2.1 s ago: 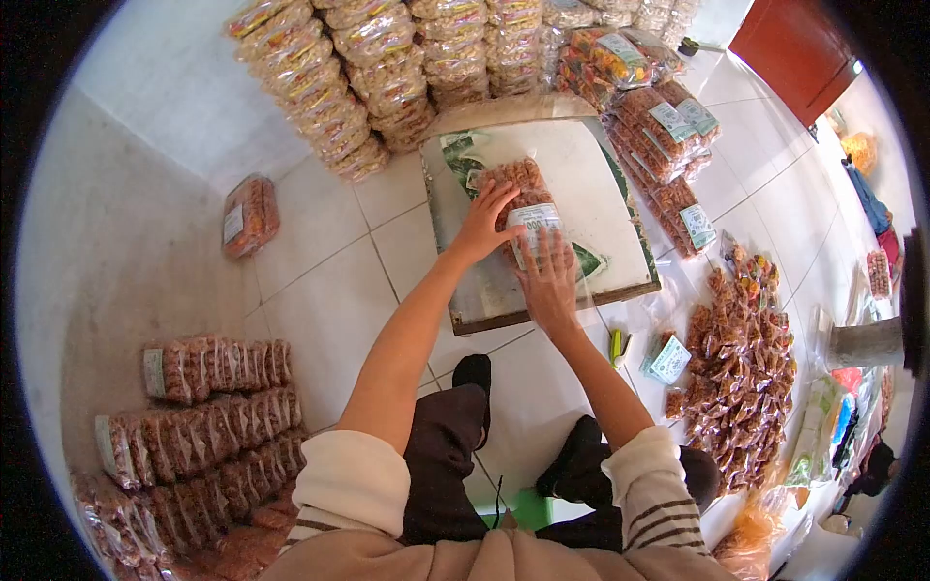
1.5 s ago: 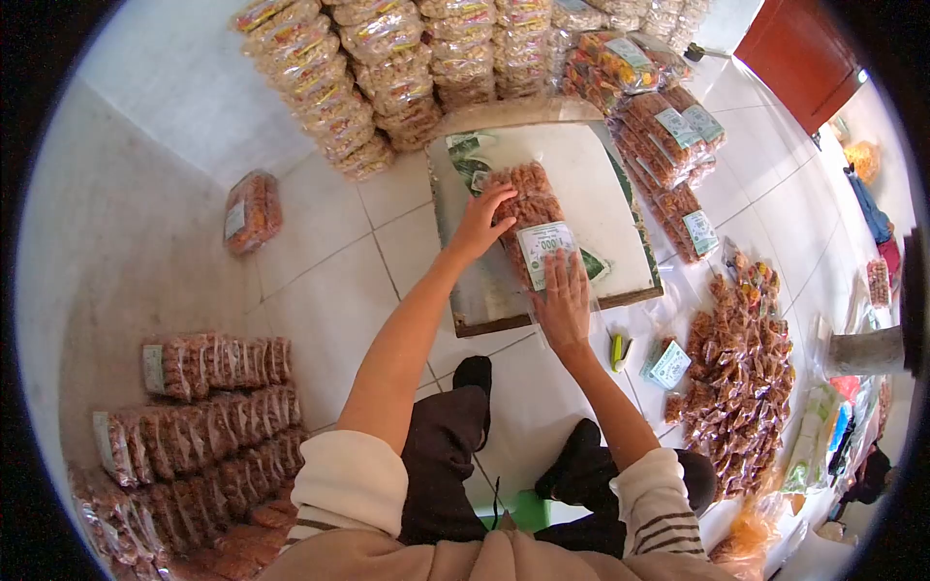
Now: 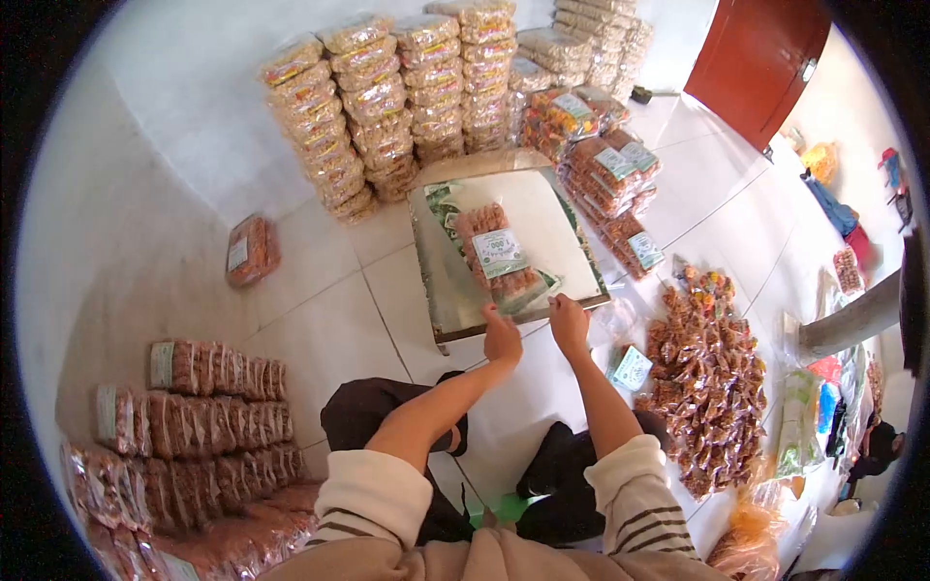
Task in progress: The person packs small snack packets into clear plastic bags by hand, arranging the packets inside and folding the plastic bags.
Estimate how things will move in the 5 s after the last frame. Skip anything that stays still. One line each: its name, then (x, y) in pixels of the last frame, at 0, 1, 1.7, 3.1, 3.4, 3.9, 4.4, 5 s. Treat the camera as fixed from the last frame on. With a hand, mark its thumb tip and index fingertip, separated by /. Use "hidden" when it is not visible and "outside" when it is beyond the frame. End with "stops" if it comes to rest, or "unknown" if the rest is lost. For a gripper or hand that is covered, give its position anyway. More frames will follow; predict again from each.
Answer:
clear plastic bag of snack packets with label: (497, 257) (523, 271) (522, 266) (517, 263) (521, 274) (516, 273) (525, 275) (527, 274)
left hand: (516, 316)/(494, 307) (524, 275)/(512, 235) (513, 286)/(504, 241) (518, 267)/(512, 235) (520, 274)/(516, 239) (518, 271)/(506, 232) (513, 260)/(486, 218) (519, 252)/(513, 222)
right hand: (552, 299)/(558, 301) (573, 184)/(583, 186) (545, 249)/(544, 239) (550, 233)/(539, 227) (574, 243)/(572, 233) (516, 172)/(519, 169) (535, 266)/(569, 233) (538, 249)/(557, 218)

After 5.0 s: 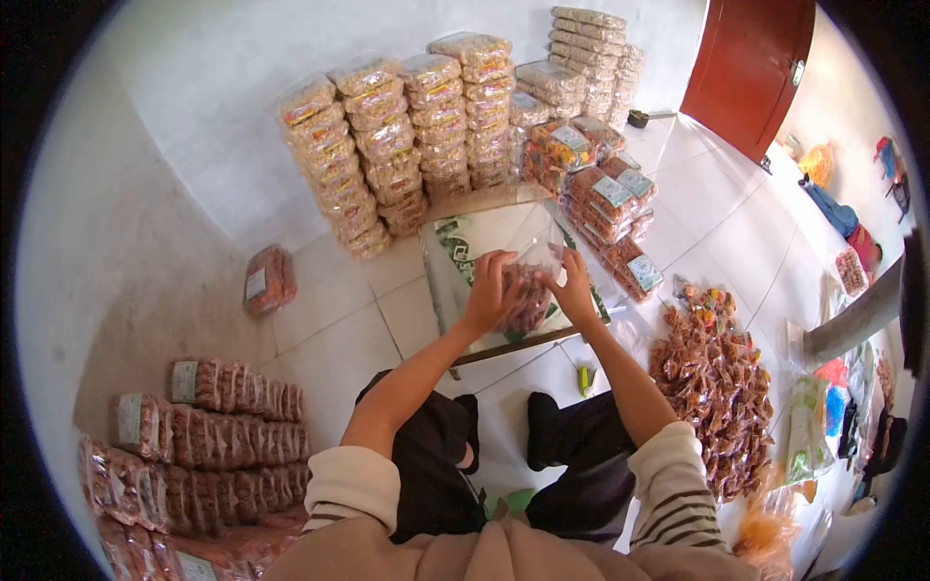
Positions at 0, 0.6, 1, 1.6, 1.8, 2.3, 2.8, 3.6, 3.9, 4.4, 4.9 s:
left hand: (520, 279)/(513, 252) (522, 274)/(504, 251) (530, 267)/(515, 239) (530, 241)/(530, 238) (534, 240)/(529, 237) (522, 277)/(511, 261) (526, 261)/(512, 241) (534, 237)/(530, 238) (536, 230)/(529, 233) (529, 223)/(517, 235) (522, 224)/(516, 237)
right hand: (537, 275)/(554, 246) (534, 273)/(545, 257) (535, 272)/(541, 256) (536, 243)/(547, 222) (534, 240)/(535, 236) (536, 234)/(534, 234) (542, 233)/(539, 233) (551, 241)/(547, 251) (553, 236)/(549, 248) stops

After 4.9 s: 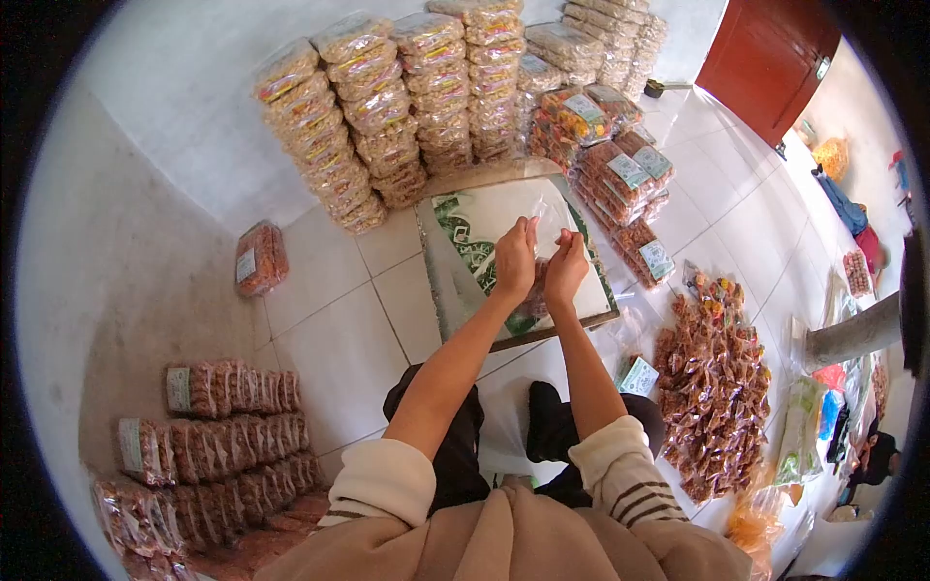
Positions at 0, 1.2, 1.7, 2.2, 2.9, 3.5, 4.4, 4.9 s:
left hand: (533, 220)/(526, 234) (544, 222)/(530, 237) (523, 222)/(514, 245) (526, 221)/(518, 245) (535, 258)/(532, 252) (532, 247)/(524, 246) (533, 243)/(526, 244) (514, 226)/(511, 231)
right hand: (566, 231)/(562, 239) (555, 226)/(563, 235) (545, 236)/(556, 241) (532, 274)/(542, 248) (538, 262)/(543, 253) (554, 249)/(558, 254) (521, 217)/(529, 215) (541, 244)/(543, 239)

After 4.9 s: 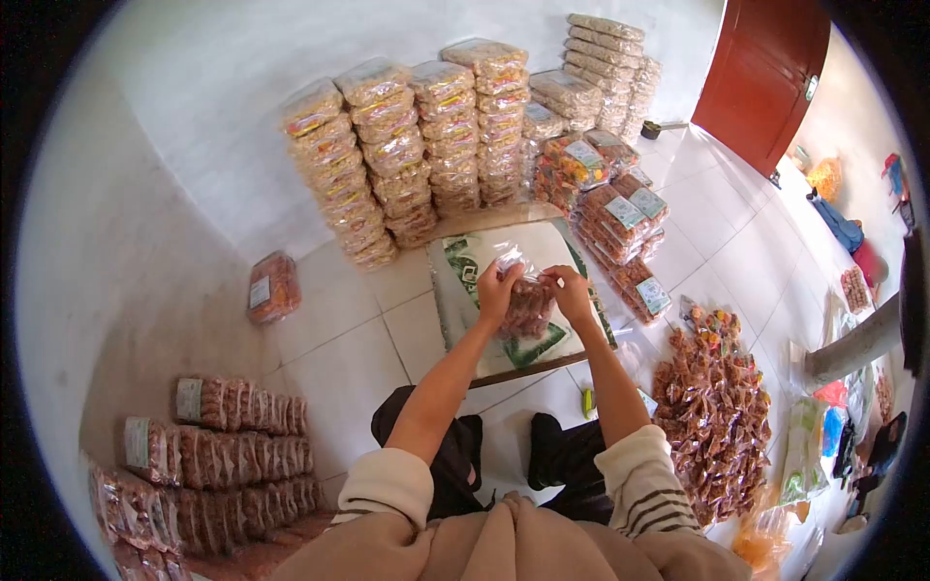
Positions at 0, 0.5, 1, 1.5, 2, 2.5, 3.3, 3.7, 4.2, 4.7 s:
clear plastic bag of snack packets with label: (527, 306) (521, 312) (528, 308) (530, 308) (527, 299) (526, 286) (523, 290) (523, 290) (525, 291) (527, 299)
left hand: (519, 263)/(515, 268) (510, 264)/(512, 273) (531, 299)/(514, 269) (524, 284)/(517, 259) (527, 270)/(524, 244) (519, 257)/(511, 237) (517, 266)/(512, 249) (519, 266)/(514, 250) (522, 256)/(512, 265) (522, 256)/(511, 269)
right hand: (543, 280)/(544, 275) (531, 279)/(532, 277) (536, 274)/(533, 273) (531, 272)/(531, 270) (531, 256)/(531, 258) (531, 263)/(537, 252) (538, 259)/(541, 253) (535, 262)/(537, 261) (538, 260)/(536, 266) (538, 262)/(544, 254)

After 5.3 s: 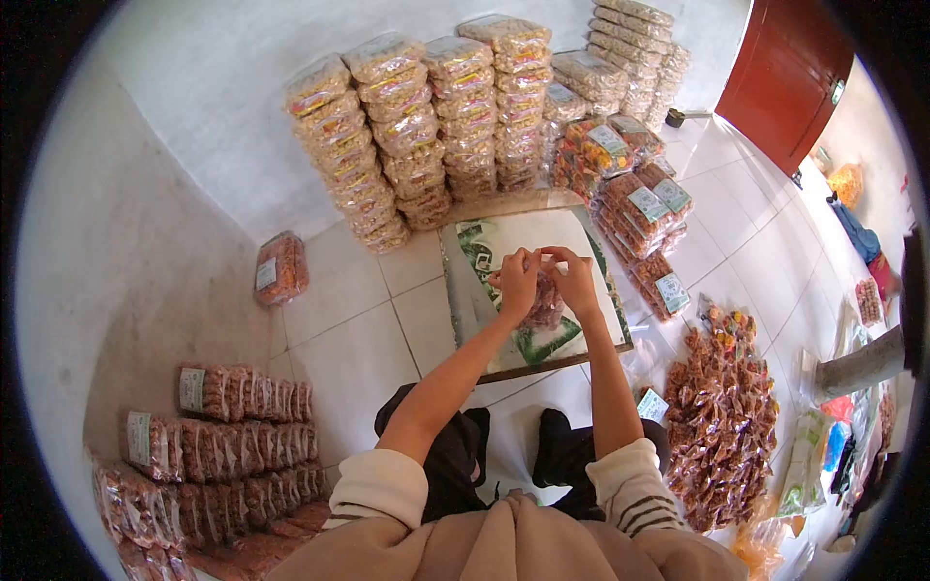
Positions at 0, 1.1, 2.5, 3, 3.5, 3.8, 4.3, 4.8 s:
clear plastic bag of snack packets with label: (543, 299) (542, 302) (539, 305) (538, 309) (542, 310) (543, 314) (542, 328) (545, 330)
left hand: (540, 251)/(533, 265) (542, 258)/(536, 261) (541, 287)/(540, 272) (537, 285)/(535, 281) (545, 264)/(540, 261) (545, 284)/(538, 281) (548, 299)/(536, 299) (546, 294)/(536, 289)
right hand: (549, 263)/(545, 251) (552, 257)/(552, 262) (559, 283)/(554, 277) (559, 286)/(558, 281) (568, 266)/(567, 265) (566, 288)/(565, 288) (554, 316)/(556, 304) (567, 316)/(559, 304)

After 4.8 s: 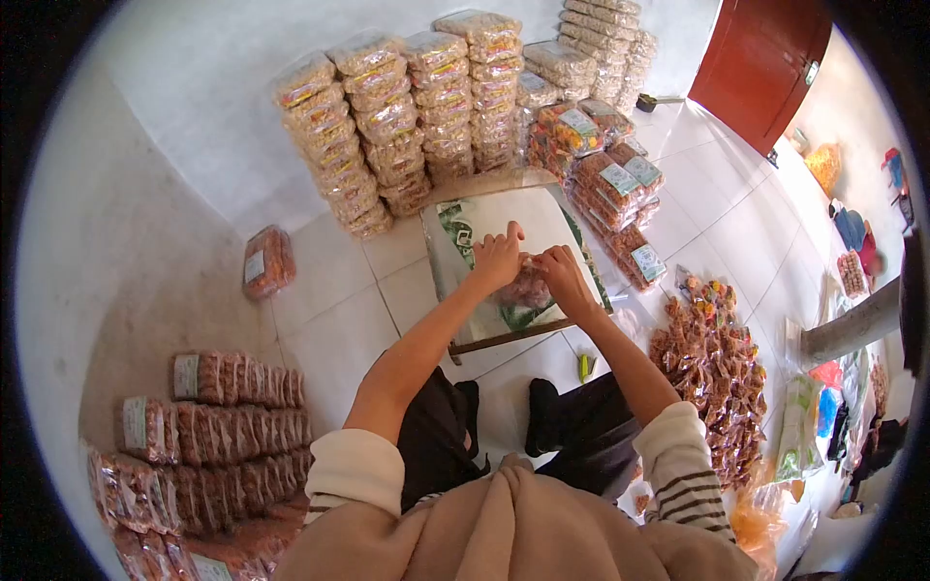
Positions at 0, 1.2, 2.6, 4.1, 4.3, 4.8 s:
clear plastic bag of snack packets with label: (525, 289) (524, 283) (531, 312) (540, 295) stops
yellow-green stapler: (584, 366) (584, 366) (584, 366) (555, 358) (550, 358) (547, 353)
left hand: (524, 256)/(514, 253) (522, 263)/(521, 258) (534, 349)/(533, 352) (543, 336)/(542, 336) stops
right hand: (544, 273)/(536, 262) (546, 264)/(540, 258) (549, 357)/(545, 350) (561, 334)/(550, 343) (556, 334)/(546, 343) (549, 328)/(543, 339)

